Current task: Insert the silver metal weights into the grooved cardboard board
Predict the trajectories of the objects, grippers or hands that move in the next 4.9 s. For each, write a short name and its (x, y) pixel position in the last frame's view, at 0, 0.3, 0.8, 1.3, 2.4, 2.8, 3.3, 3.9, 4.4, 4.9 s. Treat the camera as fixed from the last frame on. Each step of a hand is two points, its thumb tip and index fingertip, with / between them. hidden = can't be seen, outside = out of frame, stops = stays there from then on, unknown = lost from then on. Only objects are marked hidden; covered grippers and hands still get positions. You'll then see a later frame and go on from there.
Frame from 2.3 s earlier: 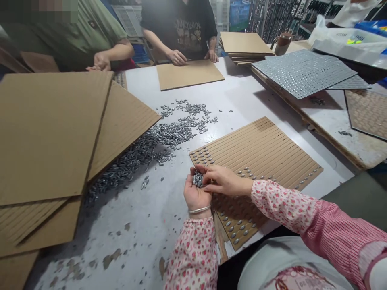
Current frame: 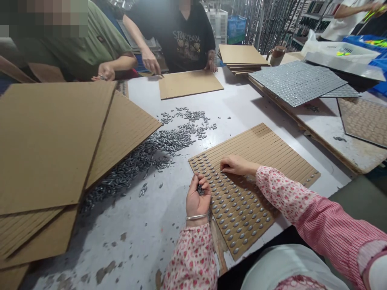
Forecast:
handful of silver metal weights: (200, 189) (200, 189) (199, 189) (200, 189) (225, 192) (226, 216) (237, 224) (246, 226) (246, 223) (252, 217)
small oval silver weight: hidden hidden hidden hidden (228, 182) (243, 176) hidden hidden hidden hidden
left hand: (197, 177)/(197, 174) (198, 177)/(197, 174) (197, 177)/(196, 175) (196, 177)/(196, 174) (228, 178)/(228, 182) (226, 202)/(228, 197) (236, 211)/(237, 208) (242, 209)/(241, 206) (240, 207)/(241, 203) (246, 202)/(247, 197)
right hand: (223, 171)/(222, 171) (222, 170)/(221, 171) (224, 171)/(225, 171) (224, 176)/(227, 174) (230, 183)/(230, 180) (244, 175)/(244, 175) (236, 174)/(237, 173) (238, 178)/(239, 176) (241, 179)/(241, 178) (253, 192)/(251, 192)

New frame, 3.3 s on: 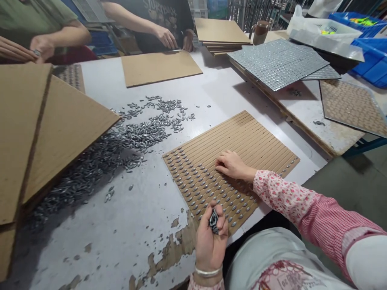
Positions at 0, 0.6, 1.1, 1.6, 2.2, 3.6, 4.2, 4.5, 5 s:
handful of silver metal weights: (213, 222) (223, 222) (223, 218) (230, 211) (228, 215) (231, 216) (231, 220) (233, 220) (232, 214)
left hand: (212, 207)/(214, 204) (219, 204)/(218, 201) (218, 202)/(218, 198) (224, 196)/(225, 191) (226, 200)/(227, 193) (227, 200)/(227, 196) (227, 203)/(227, 197) (228, 203)/(228, 197) (229, 197)/(226, 195)
right hand: (215, 168)/(217, 167) (217, 172)/(219, 169) (219, 173)/(221, 171) (229, 187)/(229, 186) (221, 163)/(221, 165) (226, 169)/(227, 168) (233, 175)/(233, 173) (234, 177)/(235, 174) (232, 187)/(230, 185)

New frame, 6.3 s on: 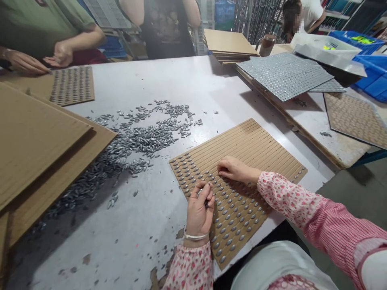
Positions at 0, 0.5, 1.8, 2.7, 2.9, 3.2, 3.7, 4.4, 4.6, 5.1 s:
left hand: (209, 186)/(206, 184) (207, 186)/(210, 180) (207, 185)/(208, 179) (208, 185)/(208, 183) (209, 185)/(207, 184) (208, 185)/(207, 184) (200, 186)/(203, 179) (204, 185)/(204, 183) (208, 186)/(207, 183) (201, 186)/(202, 182)
right hand: (219, 174)/(220, 174) (224, 167)/(226, 168) (214, 172)/(214, 171) (212, 173)/(215, 171) (210, 185)/(209, 182) (211, 187)/(210, 181) (216, 169)/(214, 172) (222, 165)/(224, 166) (216, 175)/(215, 174) (214, 164)/(214, 165)

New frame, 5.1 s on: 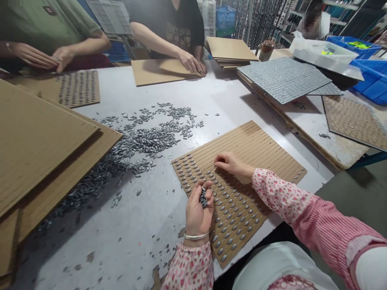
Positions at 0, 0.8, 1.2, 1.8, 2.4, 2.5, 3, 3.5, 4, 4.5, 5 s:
handful of silver metal weights: (203, 198) (209, 199) (208, 197) (208, 200) (211, 200) (211, 200) (204, 197) (206, 199) (207, 203) (202, 199) (202, 199)
right hand: (215, 164)/(215, 166) (207, 189)/(203, 185) (217, 167)/(218, 167) (212, 187)/(211, 185) (212, 182)/(213, 182) (213, 180)/(214, 181) (224, 163)/(223, 164) (221, 163)/(222, 163) (214, 177)/(213, 174) (210, 164)/(207, 165) (205, 169)/(205, 169)

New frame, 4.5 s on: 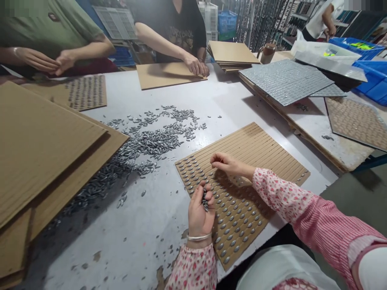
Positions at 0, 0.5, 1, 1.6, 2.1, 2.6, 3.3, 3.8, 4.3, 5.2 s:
left hand: (203, 187)/(205, 183) (205, 186)/(205, 184) (205, 186)/(205, 186) (205, 187)/(205, 181) (209, 186)/(209, 184) (205, 188)/(206, 182) (209, 186)/(207, 184) (196, 190)/(196, 182) (197, 189)/(195, 181) (199, 189)/(199, 183)
right hand: (213, 165)/(211, 166) (208, 170)/(208, 171) (208, 187)/(208, 185) (216, 165)/(219, 166) (212, 186)/(210, 184) (222, 157)/(224, 159) (213, 183)/(213, 179) (210, 164)/(209, 164) (206, 167)/(207, 168) (207, 180)/(204, 177)

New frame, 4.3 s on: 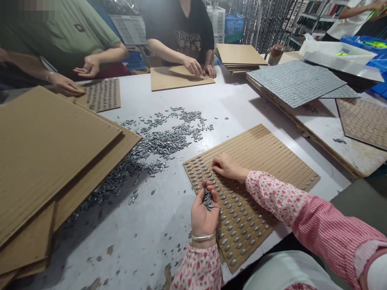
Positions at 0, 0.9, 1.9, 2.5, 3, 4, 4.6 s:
handful of silver metal weights: (208, 199) (209, 201) (215, 201) stops
left hand: (204, 190)/(203, 181) (206, 189)/(206, 183) (213, 189)/(213, 182) (215, 186)/(215, 186) (214, 187)/(216, 183) (216, 187)/(216, 186) (214, 187)/(212, 185)
right hand: (213, 167)/(214, 168) (214, 180)/(211, 178) (219, 164)/(222, 163) (219, 188)/(217, 186) (228, 157)/(226, 158) (225, 161)/(228, 161) (216, 184)/(217, 183)

